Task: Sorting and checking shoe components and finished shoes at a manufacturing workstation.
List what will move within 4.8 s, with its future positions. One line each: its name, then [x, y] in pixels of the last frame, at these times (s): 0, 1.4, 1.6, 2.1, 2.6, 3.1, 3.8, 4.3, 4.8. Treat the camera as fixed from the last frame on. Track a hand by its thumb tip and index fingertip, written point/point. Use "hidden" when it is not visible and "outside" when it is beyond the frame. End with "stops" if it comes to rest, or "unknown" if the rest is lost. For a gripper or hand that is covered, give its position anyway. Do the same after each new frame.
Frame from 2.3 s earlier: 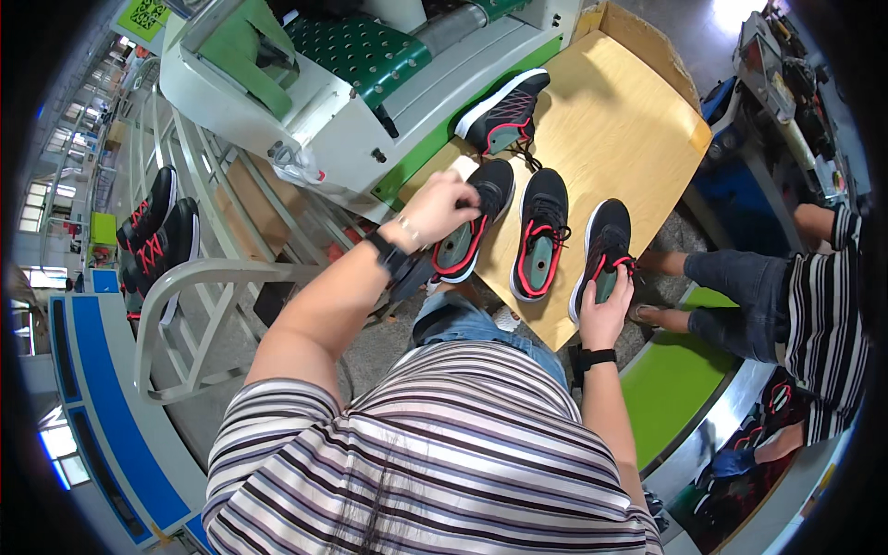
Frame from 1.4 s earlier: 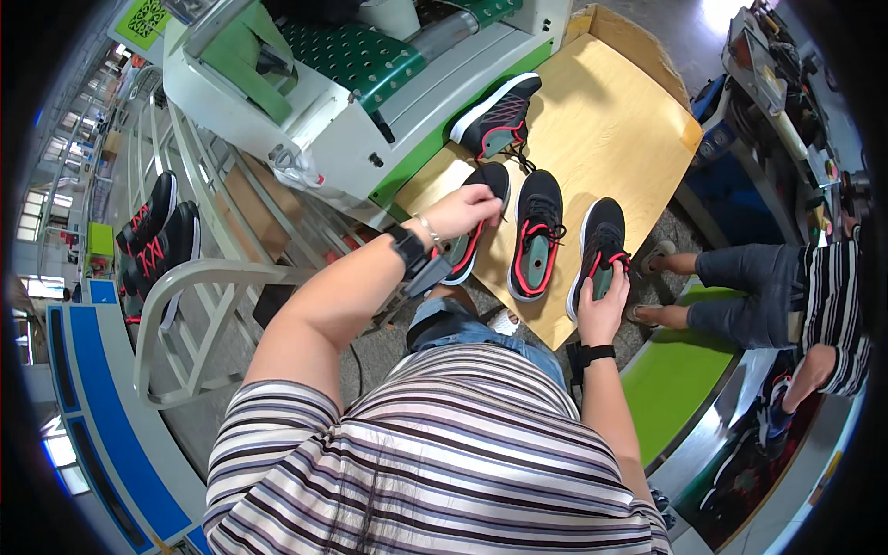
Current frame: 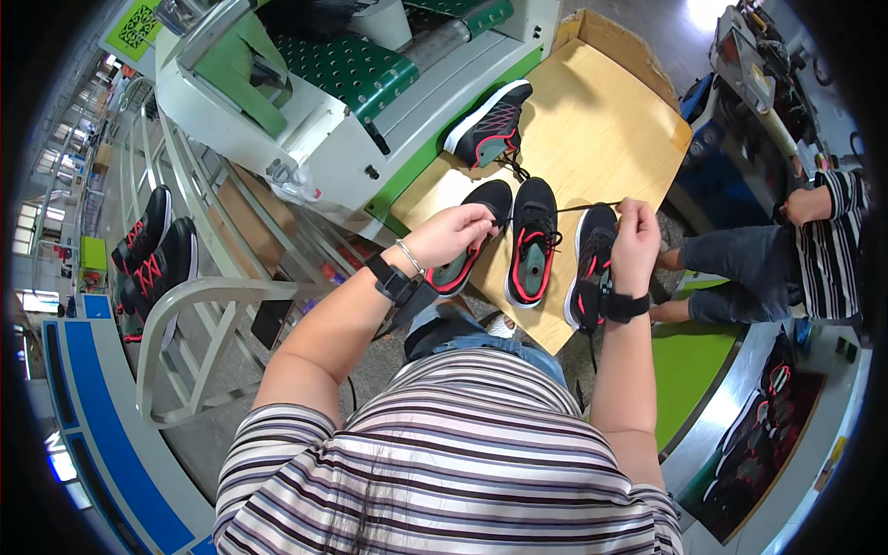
black sneaker with red trim: [592, 266] [592, 266] [592, 266] [592, 266] [592, 266] [592, 266] [592, 266] [598, 264] [613, 250]
left hand: [489, 229]/[493, 233] [458, 246]/[458, 242] [455, 222]/[464, 209] [455, 223]/[458, 214] [461, 230]/[464, 236] [450, 253]/[459, 238] [457, 227]/[453, 211] [445, 245]/[448, 215] [456, 243]/[432, 199]
right hand: [622, 201]/[616, 204] [494, 251]/[485, 248] [475, 210]/[469, 202] [472, 217]/[474, 201] [471, 230]/[474, 222] [469, 272]/[474, 276] [531, 262]/[531, 251] [614, 286]/[633, 271] [620, 275]/[653, 249]

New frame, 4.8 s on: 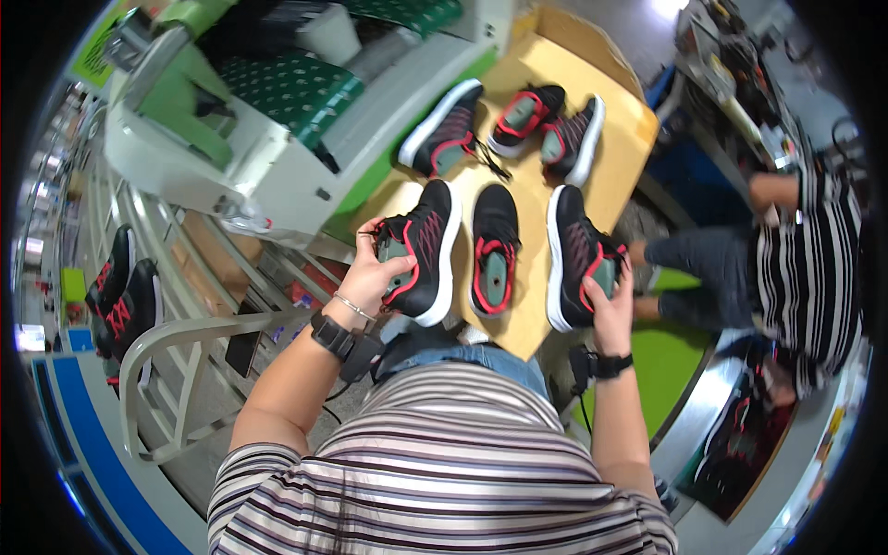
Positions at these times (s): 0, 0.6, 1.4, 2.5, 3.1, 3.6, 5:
black sneaker with red trim: [423, 253] [321, 70] [279, 60] [279, 60] [279, 60] [279, 60] hidden
black sneaker with red trim: [494, 250] [494, 250] [494, 250] [494, 250] [489, 249] [486, 100] [372, 3]
black sneaker with red trim: [576, 258] outside outside outside outside outside hidden
black sneaker with red trim: [526, 119] [526, 119] [526, 119] [526, 119] [526, 119] hidden [528, 142]
black sneaker with red trim: [573, 139] [573, 139] [568, 235] [545, 244] [299, 70] [332, 84] [265, 56]
black sneaker with red trim: hidden hidden hidden hidden [518, 131] [518, 131] [588, 220]
left hand: [414, 260]/[388, 215] [319, 47]/[259, 49] [491, 246]/[461, 193] [556, 283]/[536, 228] [342, 73]/[271, 57] [343, 60]/[279, 65] [518, 165]/[511, 123]
right hand: [587, 280]/[621, 250] [417, 23]/outside [556, 277]/[590, 246] [552, 330]/[552, 310] [507, 284]/[522, 237] [529, 116]/[546, 77] [566, 249]/[597, 225]

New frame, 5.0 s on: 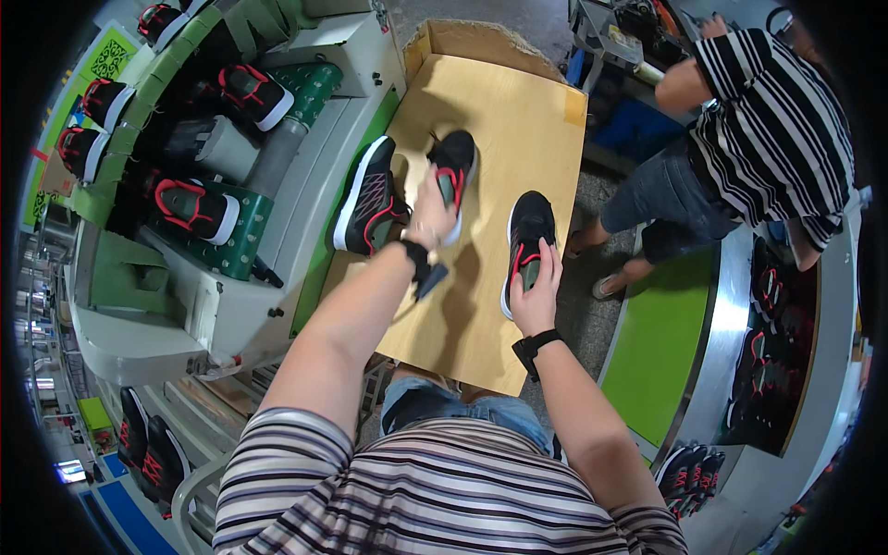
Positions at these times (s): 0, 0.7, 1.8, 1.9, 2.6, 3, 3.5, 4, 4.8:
black sneaker with red trim: [451, 180] [466, 303] [463, 306] [463, 307] [269, 272] [217, 221] [199, 212] [173, 249] [173, 249]
black sneaker with red trim: [529, 250] [513, 299] [509, 307] [508, 306] [404, 156] [286, 91] [270, 91] [270, 91] hidden
black sneaker with red trim: hidden [413, 146] [413, 146] [413, 146] [413, 146] [413, 146] [465, 192] [480, 298] [427, 341]
left hand: [450, 205]/[429, 165] [449, 279]/[462, 266] [471, 302]/[445, 281] [473, 308]/[445, 283] [300, 269]/[244, 230] [213, 190]/[170, 200] [203, 184]/[159, 197] [287, 184]/[287, 157] [408, 331]/[410, 319]
right hand: [522, 276]/[545, 242] [538, 263]/[531, 244] [510, 320]/[526, 289] [508, 327]/[527, 292] [450, 155]/[468, 99] [339, 76]/[366, 49] [476, 235]/[491, 175] [494, 330]/[511, 283] [452, 317]/[446, 312]

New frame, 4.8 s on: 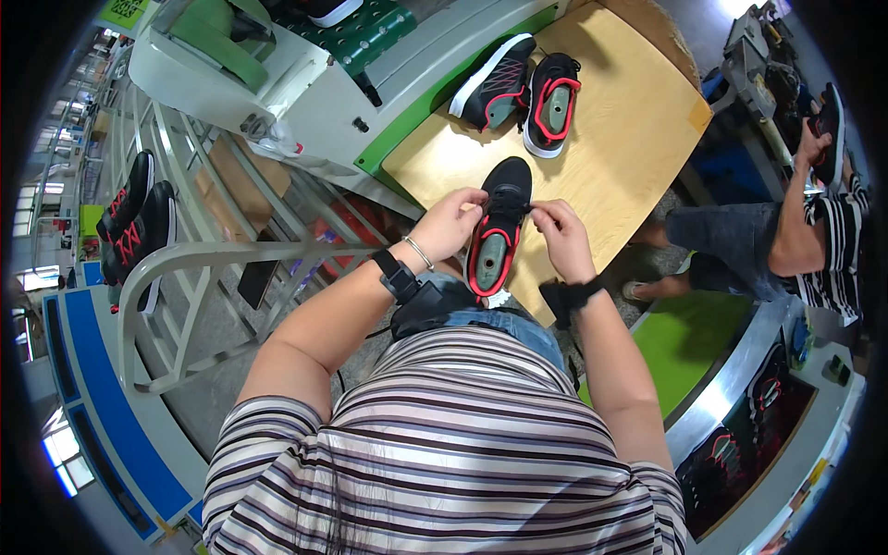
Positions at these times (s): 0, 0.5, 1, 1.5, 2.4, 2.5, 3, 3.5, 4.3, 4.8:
black sneaker with red trim: [499, 225] [498, 222] [503, 209] [433, 189] [443, 181] stops
black sneaker with red trim: [552, 104] [552, 104] [552, 100] [546, 221] [538, 229] [536, 227] [540, 217] [539, 211] [487, 210] [487, 210]
black sneaker with red trim: hidden hidden hidden hidden [665, 76] [665, 76] [662, 63] [621, 131] [549, 219] [543, 223]
left hand: [481, 210]/[484, 202] [493, 218]/[497, 205] [510, 277]/[500, 217] [437, 221]/[415, 171] [452, 206]/[429, 155] [490, 216]/[487, 164] [544, 290]/[556, 242] [523, 262]/[531, 216] [487, 183]/[494, 146] [505, 123]/[474, 63]
right hand: [530, 217]/[526, 211] [499, 239]/[503, 228] [547, 128]/[580, 110] [536, 261]/[567, 227] [544, 252]/[549, 248] [550, 227]/[558, 221] [657, 111]/[675, 100] [622, 201]/[640, 205] [559, 255]/[562, 245] [544, 271]/[549, 250]

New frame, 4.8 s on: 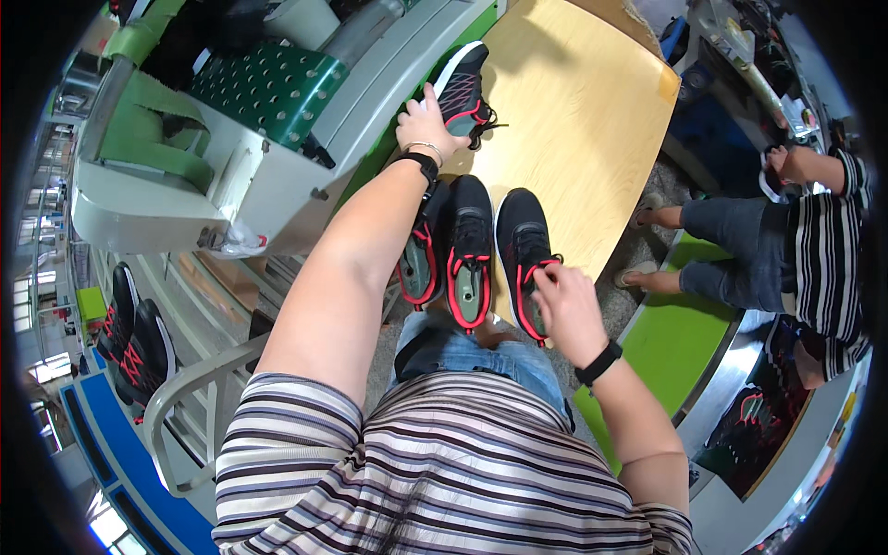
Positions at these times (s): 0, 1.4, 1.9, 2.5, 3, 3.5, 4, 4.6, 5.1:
black sneaker with red trim: [458, 93] [586, 236] [583, 237] [587, 238] outside outside outside outside hidden
black sneaker with red trim: [526, 261] [538, 261] [534, 264] [352, 105] [239, 63] [227, 59] stops
black sneaker with red trim: hidden [479, 124] [479, 124] [479, 124] [479, 124] [479, 124] [548, 238] [524, 250] [524, 250]
black sneaker with red trim: hidden hidden hidden hidden [584, 41] [584, 41] [584, 41] [587, 39] [591, 103]
left hand: [468, 145]/[423, 88] [558, 315]/[504, 243] [546, 310]/[507, 240] [325, 81]/[324, 49] [298, 47]/[216, 69] [486, 259]/[453, 206] [474, 253]/[443, 208] [468, 255]/[447, 217] [471, 257]/[447, 219]
right hand: [537, 298]/[538, 276] [595, 213]/[593, 200] [600, 230]/[608, 231] [593, 277]/[620, 246] [519, 25]/outside [466, 107]/[462, 35] [592, 244]/[578, 206] [593, 75]/[597, 50] [611, 131]/[624, 117]

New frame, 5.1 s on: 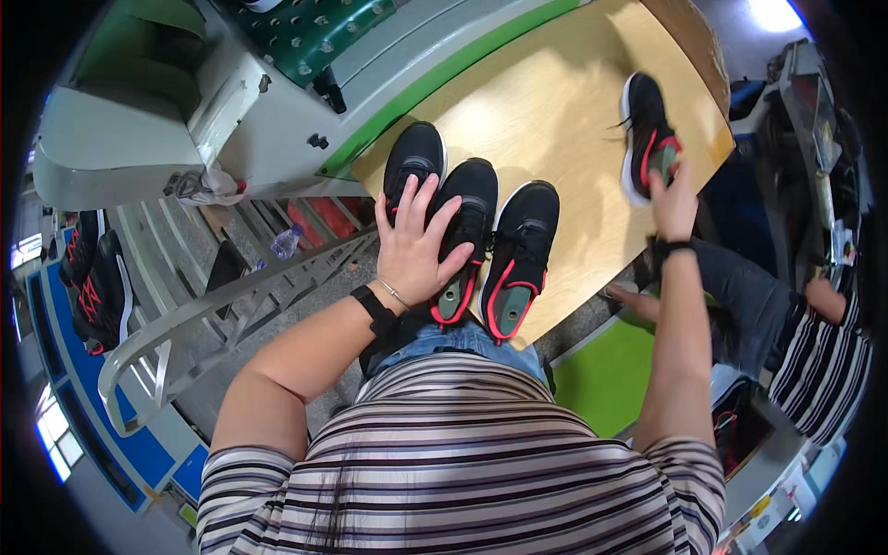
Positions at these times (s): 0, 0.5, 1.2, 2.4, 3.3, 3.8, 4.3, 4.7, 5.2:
black sneaker with red trim: [413, 166] [413, 166] [413, 166] [413, 166] [413, 166] [413, 166] [414, 190] [415, 191] [409, 202]
black sneaker with red trim: [520, 257] [520, 257] [520, 257] [529, 245] outside outside stops
black sneaker with red trim: [648, 136] [587, 272] [593, 285] [594, 262] outside outside hidden hidden hidden
black sneaker with red trim: hidden hidden [527, 85] [527, 85] [527, 85] [559, 125] [548, 226] [527, 259] [523, 275]
left hand: [466, 249]/[455, 202] [491, 232]/[524, 204] [513, 293]/[519, 280] [533, 286]/[552, 240] outside [412, 119]/[320, 37] [420, 228]/[395, 177] [424, 215]/[398, 164] [440, 290]/[456, 276]
right hand: [654, 171]/[673, 164] [565, 268]/[554, 234] [601, 293]/[606, 284] [576, 287]/[633, 269] outside [527, 136]/[589, 125] [534, 265]/[570, 218] [538, 229]/[552, 210] [525, 319]/[523, 312]

